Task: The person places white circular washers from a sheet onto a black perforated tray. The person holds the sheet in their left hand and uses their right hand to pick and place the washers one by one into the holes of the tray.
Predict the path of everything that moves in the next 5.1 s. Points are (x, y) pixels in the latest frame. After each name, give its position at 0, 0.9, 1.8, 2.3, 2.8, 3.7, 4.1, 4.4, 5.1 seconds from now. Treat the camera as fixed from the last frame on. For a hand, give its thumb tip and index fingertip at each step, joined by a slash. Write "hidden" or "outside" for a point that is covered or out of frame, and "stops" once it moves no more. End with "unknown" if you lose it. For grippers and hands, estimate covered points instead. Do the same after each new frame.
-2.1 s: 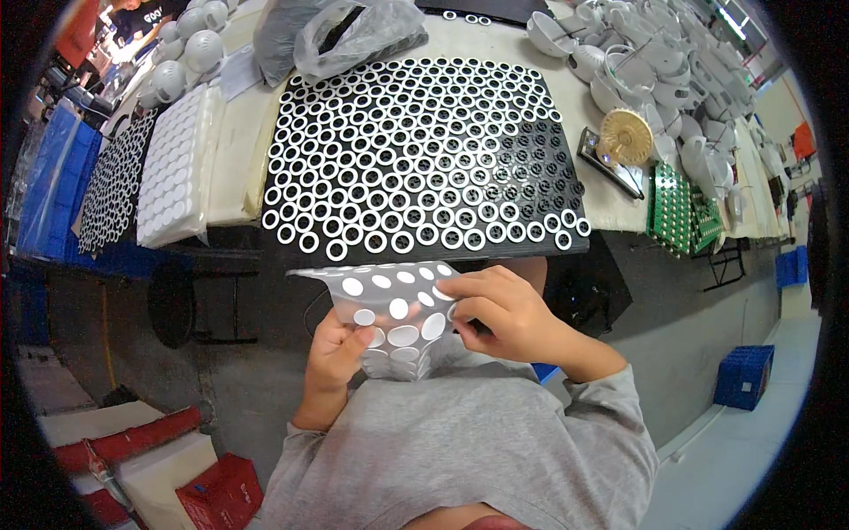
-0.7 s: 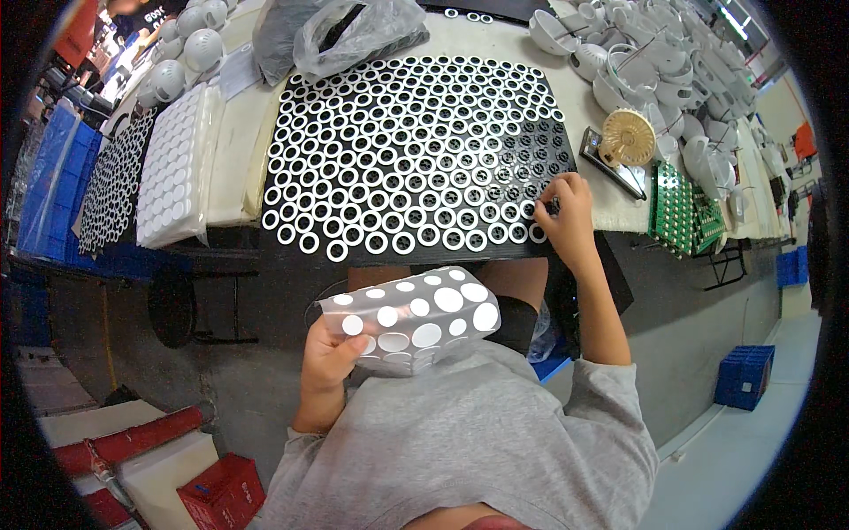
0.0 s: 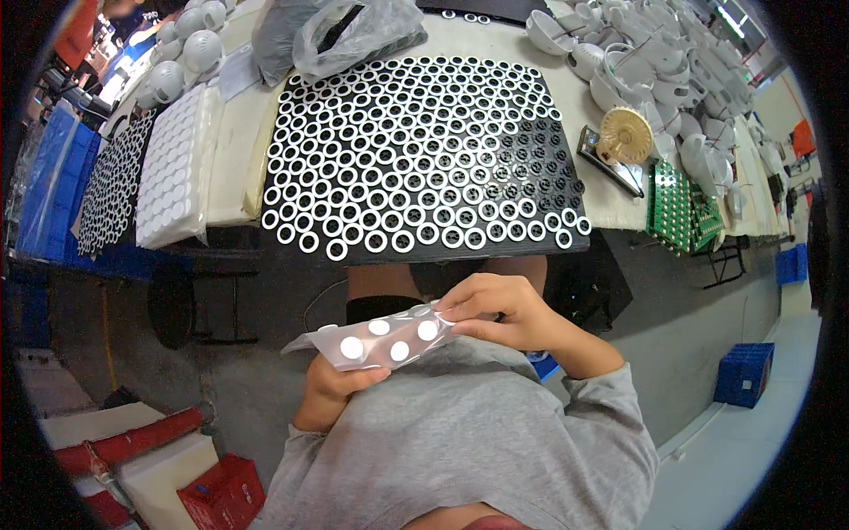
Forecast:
translucent sheet of white washers: (382, 341) (416, 329) (404, 320) (408, 316) (414, 320) (376, 307) (350, 319) (352, 304) (347, 325)
white ring washer: (442, 314) (517, 234) (546, 204) (544, 205) hidden hidden hidden hidden hidden
left hand: (384, 374)/(378, 329) (382, 382)/(379, 329) (365, 379)/(367, 325) (369, 372)/(377, 316) (379, 366)/(390, 313) (346, 354)/(346, 302) (339, 350)/(345, 293) (336, 351)/(351, 290) (323, 360)/(349, 294)
right hand: (457, 332)/(448, 316) (525, 235)/(526, 231) (554, 201)/(559, 201) (552, 202)/(559, 202) (554, 197)/(560, 200) (528, 219)/(529, 194) (404, 311)/(393, 276) (420, 296)/(411, 270) (423, 299)/(405, 272)

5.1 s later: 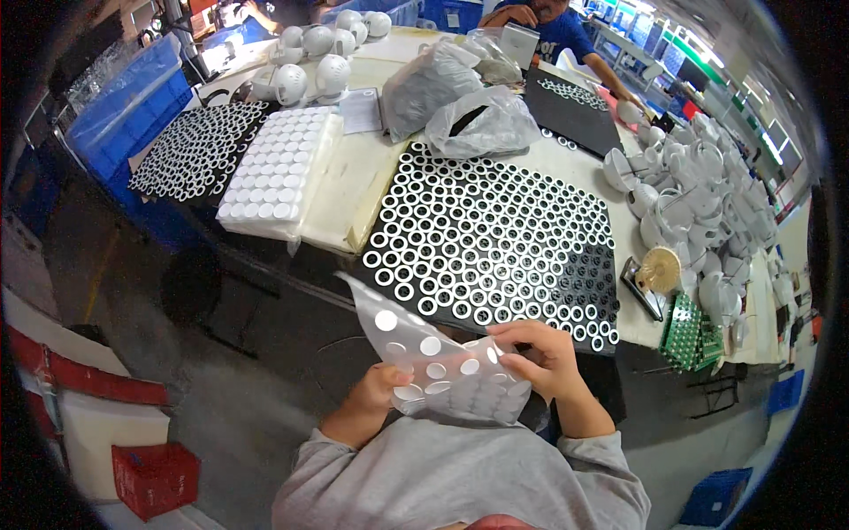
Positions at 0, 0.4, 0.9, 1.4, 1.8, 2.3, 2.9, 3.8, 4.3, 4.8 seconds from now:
translucent sheet of white washers: (435, 367) (439, 360) (424, 358) (455, 334) (432, 374) hidden hidden hidden hidden (477, 356)
white ring washer: (494, 355) (500, 357) (505, 366) (536, 348) (622, 311) (611, 314) (610, 317) (606, 317) (602, 315) (598, 313)
left hand: (407, 390)/(441, 343) (415, 382)/(459, 335) (419, 377)/(462, 350) (400, 390)/(431, 364) (363, 385)/(385, 358) unknown
right hand: (504, 361)/(498, 337) (505, 358)/(501, 332) (512, 352)/(502, 354) (544, 346)/(548, 346) (631, 313)/(629, 314) (609, 314)/(610, 314) (605, 314)/(608, 315) (600, 316)/(604, 313) (597, 316)/(601, 310) (536, 375)/(551, 352)

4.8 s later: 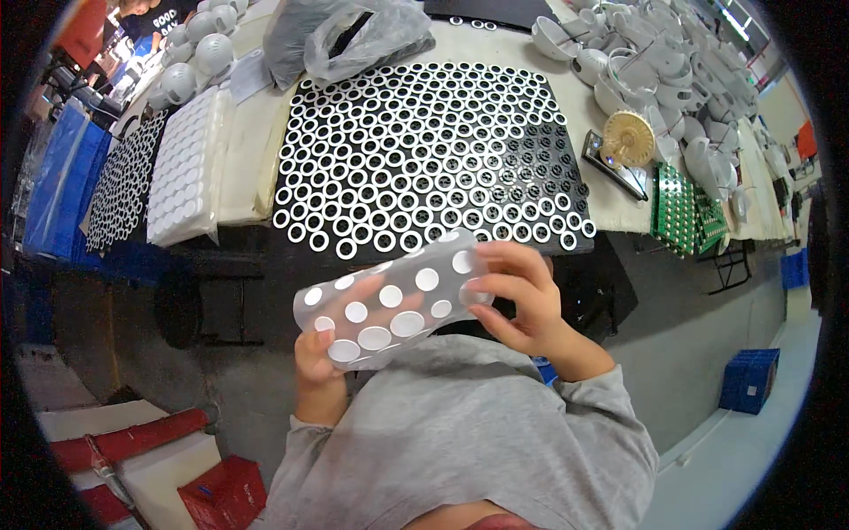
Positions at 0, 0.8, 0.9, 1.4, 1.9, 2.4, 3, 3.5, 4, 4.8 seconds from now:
translucent sheet of white washers: (393, 299) (391, 298) (389, 298) (377, 285) (380, 286) (381, 288) (380, 290) (380, 292) (400, 297) (414, 296)
white ring washer: hidden (459, 276) (471, 293) (590, 209) (580, 205) stops
left hand: (317, 334)/(360, 280) (315, 308)/(357, 265) (311, 303)/(351, 256) (295, 300)/(329, 253) (304, 302)/(335, 252) (301, 307)/(339, 253) (300, 310)/(333, 259) (301, 308)/(330, 261) (328, 306)/(385, 267) (378, 313)/(405, 270)
right hand: (475, 305)/(477, 277) (475, 304)/(468, 296) (486, 295)/(487, 288) (600, 207)/(599, 208) (591, 203)/(589, 207) (592, 201)/(591, 205) (590, 197)/(592, 198) (580, 197)/(582, 190) (490, 310)/(484, 289) (442, 331)/(437, 301)

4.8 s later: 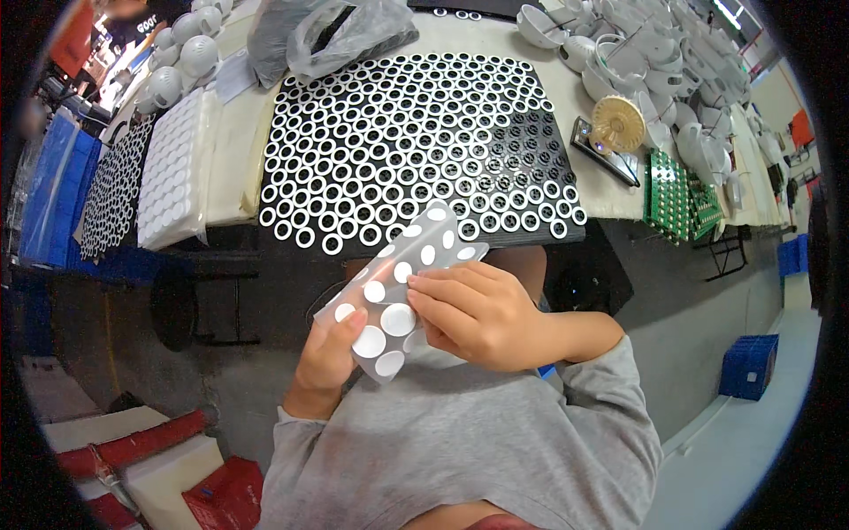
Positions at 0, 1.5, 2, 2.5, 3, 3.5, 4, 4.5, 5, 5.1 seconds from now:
translucent sheet of white washers: (398, 289) (394, 295) (390, 306) (355, 291) (386, 309) (314, 305) (312, 301) (321, 304) (323, 293) (321, 296)
white ring washer: (417, 288) (567, 178) stops
white ring washer: hidden hidden (400, 315) (383, 311) (463, 230) (491, 182) (486, 184) stops
left hand: (362, 307)/(389, 262) (329, 308)/(366, 285) (355, 291)/(387, 291) (353, 306)/(384, 311) (334, 307)/(355, 313) (234, 314)/(256, 293) (242, 312)/(256, 291) (261, 311)/(272, 291) (288, 308)/(318, 298) (297, 320)/(328, 317)
right hand: (428, 324)/(421, 293) (579, 175)/(579, 178) (458, 310)/(455, 286) (409, 330)/(406, 310) (474, 236)/(474, 225) (502, 176)/(507, 175) (495, 176)/(504, 174) (497, 173)/(504, 171) (351, 365)/(351, 343) (339, 368)/(337, 342)

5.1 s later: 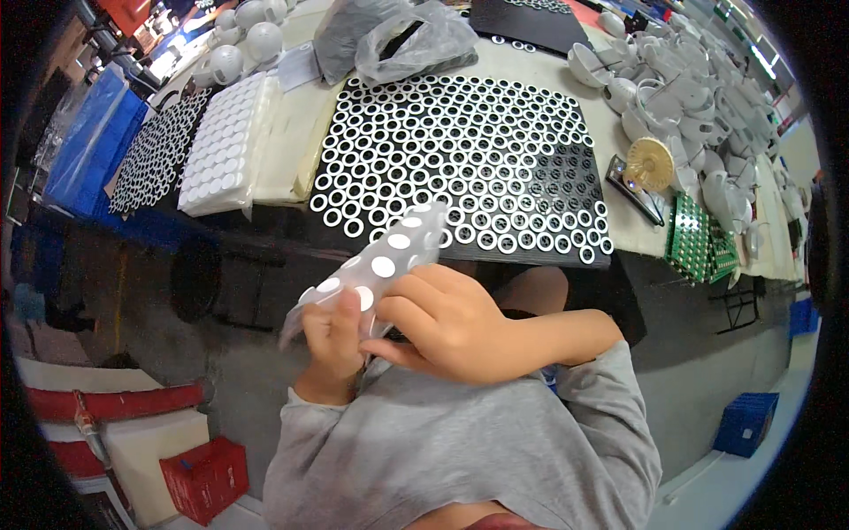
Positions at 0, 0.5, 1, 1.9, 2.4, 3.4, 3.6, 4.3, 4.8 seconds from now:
translucent sheet of white washers: (375, 276) (388, 288) (327, 284) (326, 290) (332, 290) (348, 296) (356, 291) (338, 274) (355, 278)
white ring washer: (370, 318) (435, 284) (542, 207) (540, 205) (541, 204) hidden hidden hidden hidden
white ring washer: hidden hidden hidden hidden hidden (408, 351) (409, 353) (573, 209) (555, 206)
left hand: (349, 294)/(375, 298) (316, 289)/(354, 255) (250, 269)/(276, 259) (244, 276)/(275, 256) (250, 272)/(289, 250) (368, 315)/(372, 309) (370, 318)/(377, 311) (274, 312)/(262, 262) (263, 309)/(256, 266)
right hand: (379, 346)/(386, 318) (454, 294)/(456, 284) (554, 208)/(559, 207) (551, 201)/(556, 200) (543, 206)/(543, 197) (409, 370)/(429, 348) (420, 378)/(429, 355) (583, 209)/(586, 210) (566, 201)/(570, 205)

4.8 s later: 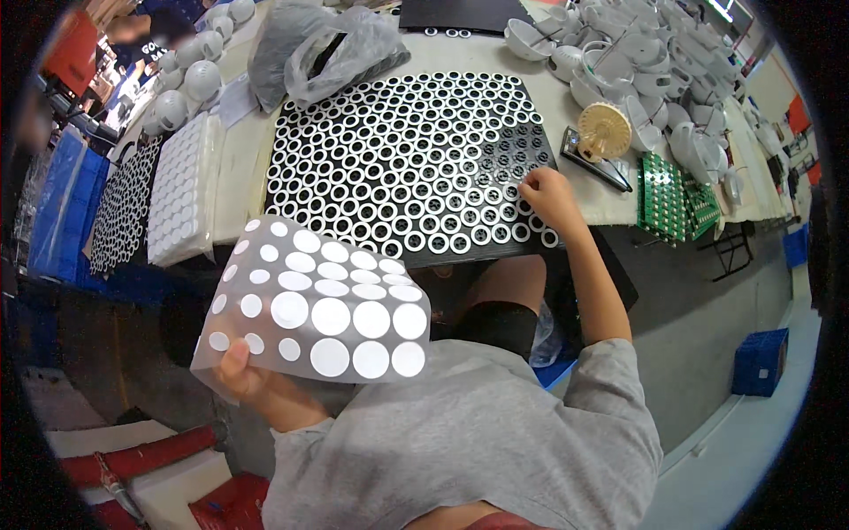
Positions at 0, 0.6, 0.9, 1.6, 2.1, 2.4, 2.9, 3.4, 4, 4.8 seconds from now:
translucent sheet of white washers: (312, 305) (324, 302) (331, 274) (333, 270) (353, 301) (322, 293) (327, 296) (336, 294) (343, 291) (284, 279)
white ring washer: hidden hidden hidden (377, 288) (496, 196) (531, 186) (527, 186) (513, 193) hidden hidden
white ring washer: hidden hidden hidden hidden hidden hidden hidden hidden (380, 315) (533, 189)
left hand: (232, 350)/(219, 310) (249, 323)/(257, 277) (294, 306)/(298, 262) (332, 331)/(306, 284) (262, 333)/(271, 283) (240, 328)/(249, 284) (244, 328)/(256, 277) (258, 320)/(270, 270) (327, 327)/(330, 269) (231, 340)/(239, 285)
right hand: (523, 185)/(528, 187) (509, 187)/(517, 179) (399, 318)/(415, 299) (389, 314)/(399, 303) (511, 197)/(516, 193) (543, 181)/(549, 182) (539, 180)/(546, 183) (524, 184)/(530, 175) (391, 308)/(398, 293) (547, 192)/(551, 194)

